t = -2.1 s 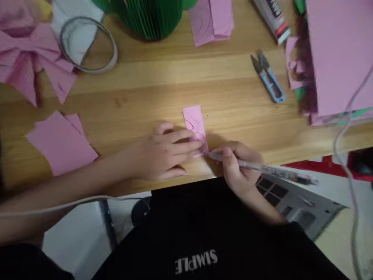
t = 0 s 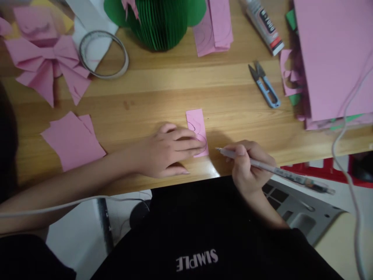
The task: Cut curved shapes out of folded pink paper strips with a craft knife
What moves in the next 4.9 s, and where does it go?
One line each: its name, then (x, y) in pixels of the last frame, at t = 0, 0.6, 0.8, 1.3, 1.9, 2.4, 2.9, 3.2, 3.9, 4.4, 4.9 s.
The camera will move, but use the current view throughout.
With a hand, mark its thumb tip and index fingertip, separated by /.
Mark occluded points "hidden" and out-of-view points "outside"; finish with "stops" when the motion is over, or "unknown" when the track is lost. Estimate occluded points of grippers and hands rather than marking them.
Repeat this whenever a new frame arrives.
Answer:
white pen-shaped tool: (274, 170) (221, 166) (211, 161) (212, 160) (213, 138) (201, 103) (307, 25) hidden outside outside (233, 5)
wavy pink paper template: (197, 136) (185, 140) (180, 139) (162, 133) (146, 124) (139, 112) stops
folded pink strip with traced curves: (197, 129) (197, 129) (184, 130) (183, 132) (183, 137) (183, 132) (208, 104) (246, 62) (223, 24) (217, 29) (220, 22)
left hand: (192, 168)/(202, 153) (181, 155)/(184, 153) (174, 156)/(177, 150) (162, 151)/(162, 145) (151, 143)/(155, 147) (176, 151)/(176, 138) (193, 118)/(194, 113) (231, 76)/(218, 101) (218, 72)/(217, 66) (217, 79)/(204, 39) (231, 70)/(216, 6)
right hand: (236, 147)/(224, 152) (200, 157)/(191, 136) (194, 151)/(185, 134) (195, 152)/(187, 135) (193, 131)/(186, 123) (191, 108)/(189, 89) (242, 44)/(251, 10) unknown

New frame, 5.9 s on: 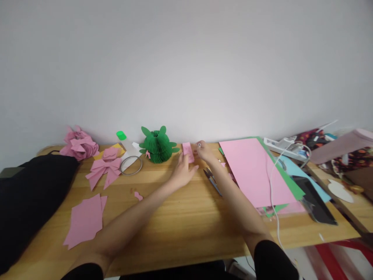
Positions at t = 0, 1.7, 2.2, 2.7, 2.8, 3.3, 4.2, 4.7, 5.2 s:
white pen-shaped tool: (199, 145) (197, 144) (198, 148) (197, 159) (197, 159) (203, 188) (143, 200) (130, 210) (132, 205)
pink paper square: (85, 221) (85, 221) (85, 221) (85, 221) (85, 221) (85, 221) (111, 209) (112, 207) (117, 202)
small stack of pink paper squares: (87, 220) (87, 220) (87, 220) (87, 220) (87, 220) (87, 220) (110, 211) (111, 208) (116, 204)
left hand: (197, 165)/(194, 155) (187, 145)/(186, 145) unknown
right hand: (190, 145)/(192, 143) (187, 142)/(188, 140) (189, 146)/(190, 144) (188, 156)/(189, 152) (188, 156)/(189, 152) (191, 184)/(191, 177) (136, 202)/(138, 190) (129, 210)/(124, 202) (125, 213)/(124, 198)

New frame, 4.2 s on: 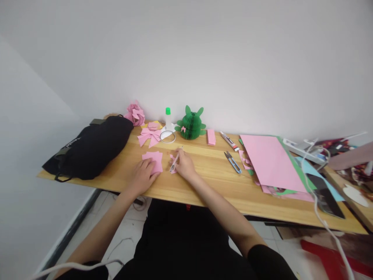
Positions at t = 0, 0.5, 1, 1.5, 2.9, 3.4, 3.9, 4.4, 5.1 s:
white pen-shaped tool: (175, 161) (167, 164) (167, 163) (171, 163) (176, 163) (200, 160) (213, 168) stops
pink paper square: (153, 162) (155, 160) (157, 159) (158, 159) (162, 157) (187, 148) (199, 156) stops
small stack of pink paper squares: (152, 163) (153, 160) (156, 159) (157, 160) (160, 158) (161, 158) (161, 156) (162, 146) (163, 135)
left hand: (157, 171)/(156, 164) (157, 170)/(158, 164) (160, 170)/(159, 162) (160, 169)/(160, 163) (163, 168)/(162, 160) (164, 166)/(159, 157) (161, 164)/(160, 156) unknown
right hand: (171, 161)/(173, 153) (166, 164)/(164, 157) (162, 167)/(162, 156) (168, 165)/(169, 156) (169, 161)/(169, 154) (196, 153)/(196, 149) (208, 161)/(209, 160) stops

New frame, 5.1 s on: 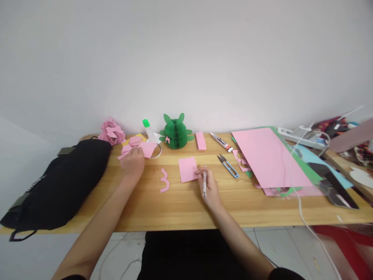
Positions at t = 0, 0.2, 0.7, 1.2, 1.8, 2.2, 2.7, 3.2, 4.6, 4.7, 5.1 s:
white pen-shaped tool: (205, 184) (205, 184) (204, 183) (205, 183) (205, 183) (205, 183) (203, 184) (201, 187) (218, 190) stops
pink paper square: (188, 170) (188, 169) (188, 169) (188, 169) (188, 169) (188, 169) (188, 170) (187, 174) (190, 188) (190, 187) (187, 179)
left hand: (145, 155)/(142, 151) (143, 156)/(142, 151) (145, 166)/(144, 159) (152, 164)/(152, 155) (135, 148)/(140, 152) (144, 151)/(148, 150) (159, 162)/(162, 164) (176, 168)/(177, 172) (190, 181)/(190, 182) (189, 179)/(190, 181) (191, 169)/(189, 157)
right hand: (199, 175)/(199, 172) (199, 175)/(199, 172) (198, 175)/(199, 172) (199, 175)/(199, 172) (199, 175)/(199, 172) (199, 175)/(199, 172) (198, 176)/(198, 174) (197, 177)/(197, 176) (211, 174)/(201, 173) (206, 173)/(197, 175) (198, 178)/(187, 169)

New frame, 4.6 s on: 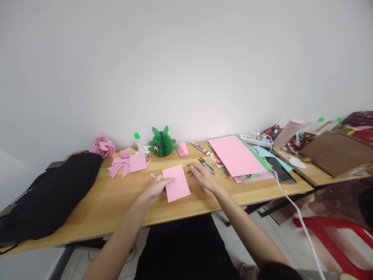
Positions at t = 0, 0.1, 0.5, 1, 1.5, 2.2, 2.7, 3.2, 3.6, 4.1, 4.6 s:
pink paper square: (176, 183) (176, 181) (172, 167) (162, 139) (172, 135) (175, 136) (172, 139) (170, 142) (171, 142) (171, 143) (174, 141)
left hand: (176, 176)/(176, 178) (175, 174)/(176, 177) (174, 157)/(172, 153) (152, 125)/(163, 122) (161, 139)/(173, 137) (159, 125)/(173, 131) (179, 135)/(176, 132) (180, 137)/(175, 130) (174, 130)/(173, 136) (178, 134)/(174, 136) (171, 131)/(170, 139)
right hand: (191, 168)/(184, 170) (187, 166)/(181, 170) (179, 163)/(171, 159) (163, 139)/(159, 128) (178, 127)/(178, 123) (176, 130)/(177, 133) (175, 132)/(170, 136) (171, 133)/(168, 137) (175, 133)/(171, 140) (177, 131)/(173, 141) (176, 134)/(176, 139)

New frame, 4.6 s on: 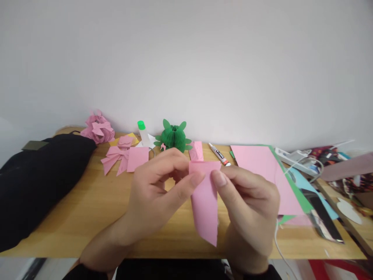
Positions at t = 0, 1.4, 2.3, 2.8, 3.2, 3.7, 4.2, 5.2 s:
pink paper square: (205, 199) (205, 206) (205, 212) (204, 200) (198, 215) (180, 248) (191, 247) (188, 246)
left hand: (203, 172)/(196, 187) (203, 174)/(195, 193) (197, 167)/(194, 185) (200, 173)/(190, 191) (199, 194)/(189, 210) (196, 230)/(187, 231) (197, 272)/(203, 252) (197, 269)/(204, 252)
right hand: (210, 176)/(208, 190) (214, 177)/(216, 176) (213, 173)/(214, 181) (215, 171)/(216, 177) (217, 194)/(219, 207) (201, 246)/(204, 255) (207, 261)/(205, 272) (205, 262)/(204, 242)

